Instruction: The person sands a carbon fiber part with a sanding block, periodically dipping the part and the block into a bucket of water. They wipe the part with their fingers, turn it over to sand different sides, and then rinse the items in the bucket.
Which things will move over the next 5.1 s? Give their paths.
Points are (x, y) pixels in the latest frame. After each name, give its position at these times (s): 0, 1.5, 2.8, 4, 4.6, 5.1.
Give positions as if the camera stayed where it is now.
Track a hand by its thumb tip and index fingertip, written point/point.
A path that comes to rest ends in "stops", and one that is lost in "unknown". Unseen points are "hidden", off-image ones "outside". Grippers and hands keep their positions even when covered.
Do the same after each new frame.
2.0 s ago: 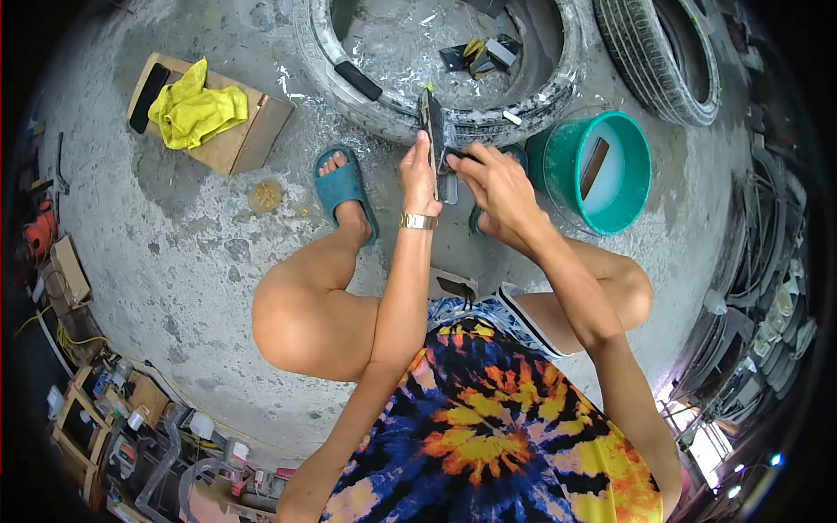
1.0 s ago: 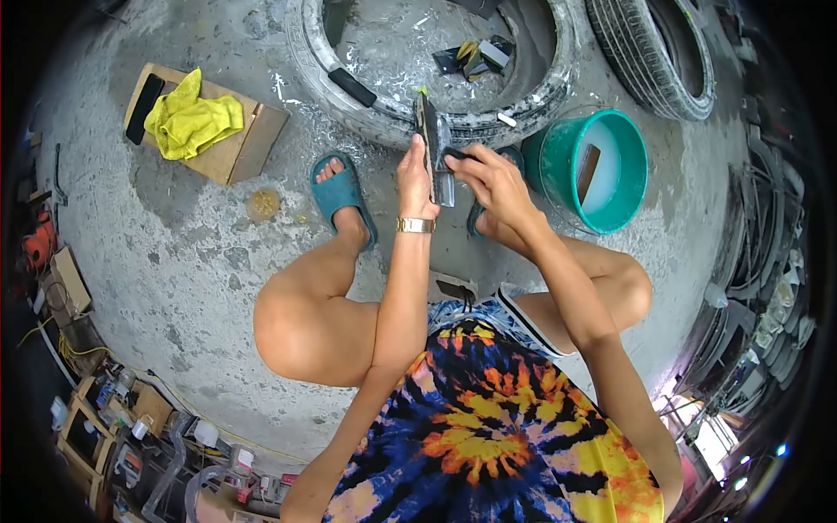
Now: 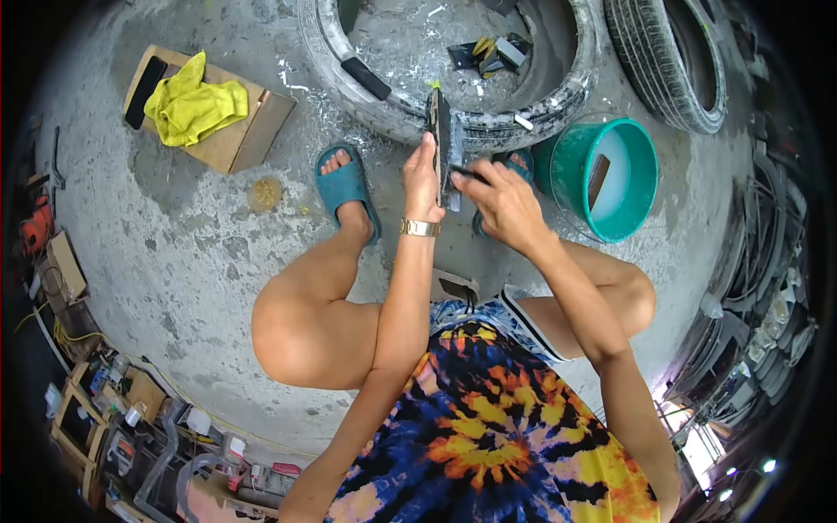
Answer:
black sandpaper sheet: (464, 173) (475, 148) (455, 128) (458, 128) (459, 114) (590, 171)
left hand: (429, 133)/(450, 137) (427, 143)/(448, 143) (431, 154)/(450, 157) (429, 146)/(449, 151) (430, 142)/(447, 144) (424, 139)/(441, 141)
right hand: (480, 198)/(459, 182) (475, 171)/(466, 149) (455, 146)/(453, 124) (457, 148)/(453, 129) (451, 131)/(451, 113) (580, 152)/(582, 148)

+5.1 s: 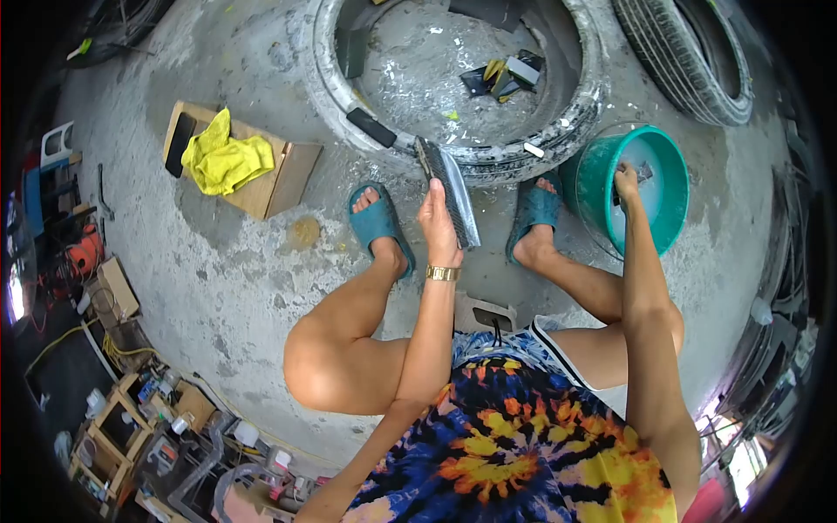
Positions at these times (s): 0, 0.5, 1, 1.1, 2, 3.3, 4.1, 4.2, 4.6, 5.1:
black carbon fiber part: (449, 191) (451, 188) (449, 183) (451, 183) (453, 183) (452, 159) (466, 158) stops
black sandpaper sheet: (621, 186) (609, 190) (466, 170) (479, 215) (480, 210) (597, 96) (629, 181) (613, 193) (594, 206) (545, 217)
wide brown wooden block: (623, 193) (623, 193) (623, 193) (623, 193) (623, 193) (623, 193) (623, 193) (623, 193) (660, 209) (672, 213)
left hand: (431, 182)/(450, 180) (430, 178)/(452, 183) (438, 181)/(457, 187) (434, 178)/(455, 183) (436, 182)/(457, 198) (465, 176)/(440, 152) (515, 184)/(488, 150) (591, 204)/(572, 164) (592, 181)/(606, 188) (534, 201)/(536, 187)
right hand: (608, 167)/(612, 162) (609, 200)/(609, 192) (463, 191)/(458, 171) (478, 234)/(474, 214) (474, 229)/(472, 210) (601, 86)/(602, 83) (641, 186)/(642, 180) (620, 197)/(620, 197) (657, 191)/(674, 190) (646, 182)/(648, 163)

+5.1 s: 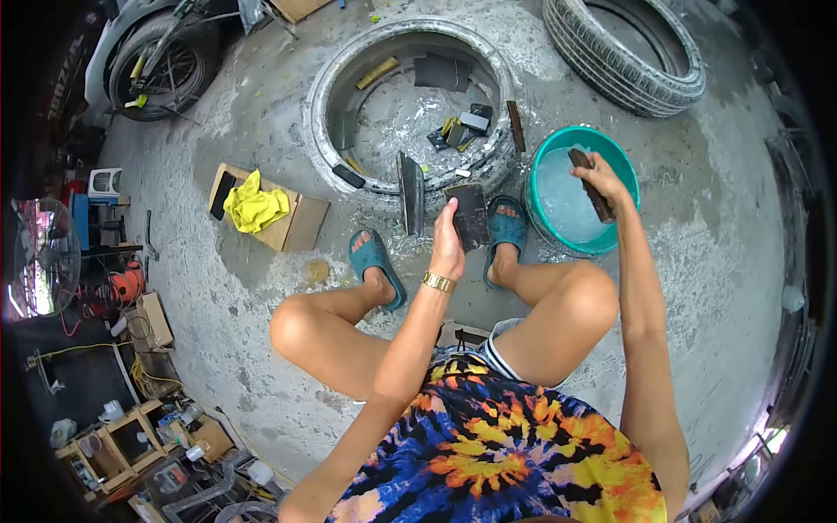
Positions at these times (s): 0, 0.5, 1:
black sandpaper sheet: (468, 216) (447, 251) (409, 277)
wide brown wooden block: (591, 184) (476, 270) (463, 278)
left hand: (449, 201)/(460, 196) (447, 236)/(439, 224) (375, 254)/(422, 241)
right hand: (572, 173)/(579, 160) (457, 255)/(462, 228) (448, 258)/(451, 236)

